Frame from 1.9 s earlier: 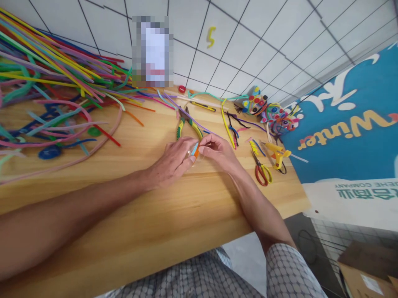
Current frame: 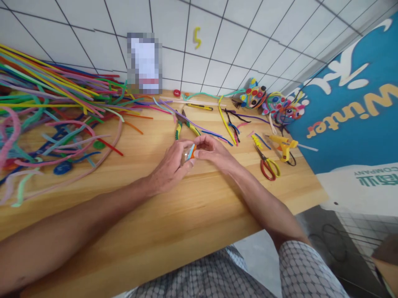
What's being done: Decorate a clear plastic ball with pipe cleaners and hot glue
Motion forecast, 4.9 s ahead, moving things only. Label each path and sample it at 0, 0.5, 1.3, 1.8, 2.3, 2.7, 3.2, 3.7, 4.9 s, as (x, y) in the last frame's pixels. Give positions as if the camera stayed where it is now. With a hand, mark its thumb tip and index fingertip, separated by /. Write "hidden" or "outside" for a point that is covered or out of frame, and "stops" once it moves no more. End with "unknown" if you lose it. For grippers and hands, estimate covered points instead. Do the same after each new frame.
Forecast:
left hand: (192, 160)/(195, 144) (194, 161)/(194, 144) (193, 156)/(193, 136) (193, 158)/(194, 138) stops
right hand: (189, 156)/(194, 144) (190, 155)/(194, 140) (187, 151)/(191, 137) (192, 147)/(193, 137) (190, 150)/(193, 139) (194, 146)/(198, 139) (195, 153)/(197, 156) (196, 150)/(197, 149) (193, 150)/(196, 149)

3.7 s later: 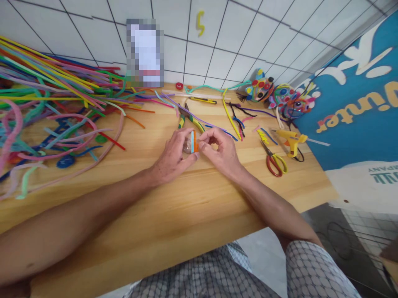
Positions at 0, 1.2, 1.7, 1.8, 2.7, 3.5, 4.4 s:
yellow hot glue gun: (293, 138) (293, 138) (293, 138) (293, 138) (291, 135) (231, 128) (226, 132)
right hand: (199, 144)/(201, 143) (196, 144)/(200, 143) (197, 142)/(203, 139) (205, 144)/(210, 145) (285, 136)/(290, 137) (217, 139)/(225, 138) (219, 142)/(224, 143)

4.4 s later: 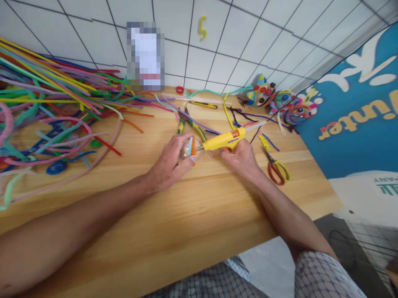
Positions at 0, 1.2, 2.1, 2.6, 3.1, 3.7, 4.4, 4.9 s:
yellow hot glue gun: (226, 139) (227, 141) (228, 140) (227, 140) (226, 141) (227, 141) (226, 142) (294, 116)
right hand: (219, 148)/(225, 150) (222, 150)/(225, 149) (223, 150)/(224, 150) (223, 151)/(225, 151) (222, 151)/(224, 151) (222, 151)/(224, 152) (222, 152)/(225, 153) (271, 124)/(273, 123)

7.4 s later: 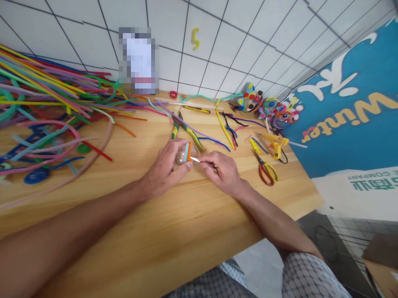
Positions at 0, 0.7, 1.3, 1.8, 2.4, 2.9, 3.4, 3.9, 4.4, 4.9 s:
right hand: (202, 164)/(195, 164) (200, 165)/(194, 165) (199, 164)/(194, 164) (200, 164)/(195, 164) (199, 164)/(194, 165) (198, 165)/(196, 161) (193, 164)/(198, 152) (187, 165)/(195, 151) stops

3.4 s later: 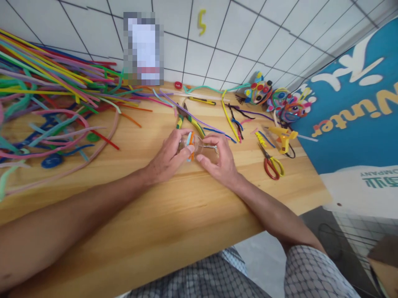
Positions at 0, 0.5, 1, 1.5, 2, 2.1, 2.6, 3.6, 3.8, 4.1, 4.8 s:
left hand: (191, 147)/(192, 134) (191, 147)/(193, 134) (191, 150)/(193, 135) (191, 150)/(194, 136) (190, 151)/(192, 136) (190, 151)/(192, 136) (189, 150)/(191, 135) (190, 151)/(193, 136) (192, 157)/(195, 139) stops
right hand: (197, 155)/(203, 143) (191, 156)/(199, 142) (191, 157)/(199, 143) (191, 159)/(199, 144) (190, 159)/(199, 145) (190, 159)/(198, 145) (191, 159)/(198, 144) (190, 162)/(197, 144) stops

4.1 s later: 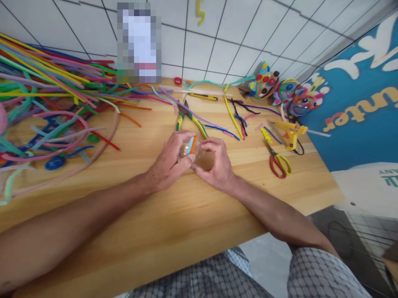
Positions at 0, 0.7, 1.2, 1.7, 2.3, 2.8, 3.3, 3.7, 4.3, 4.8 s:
right hand: (191, 164)/(199, 148) (190, 164)/(198, 147) (191, 163)/(198, 147) (195, 162)/(192, 155) (196, 161)/(190, 153) stops

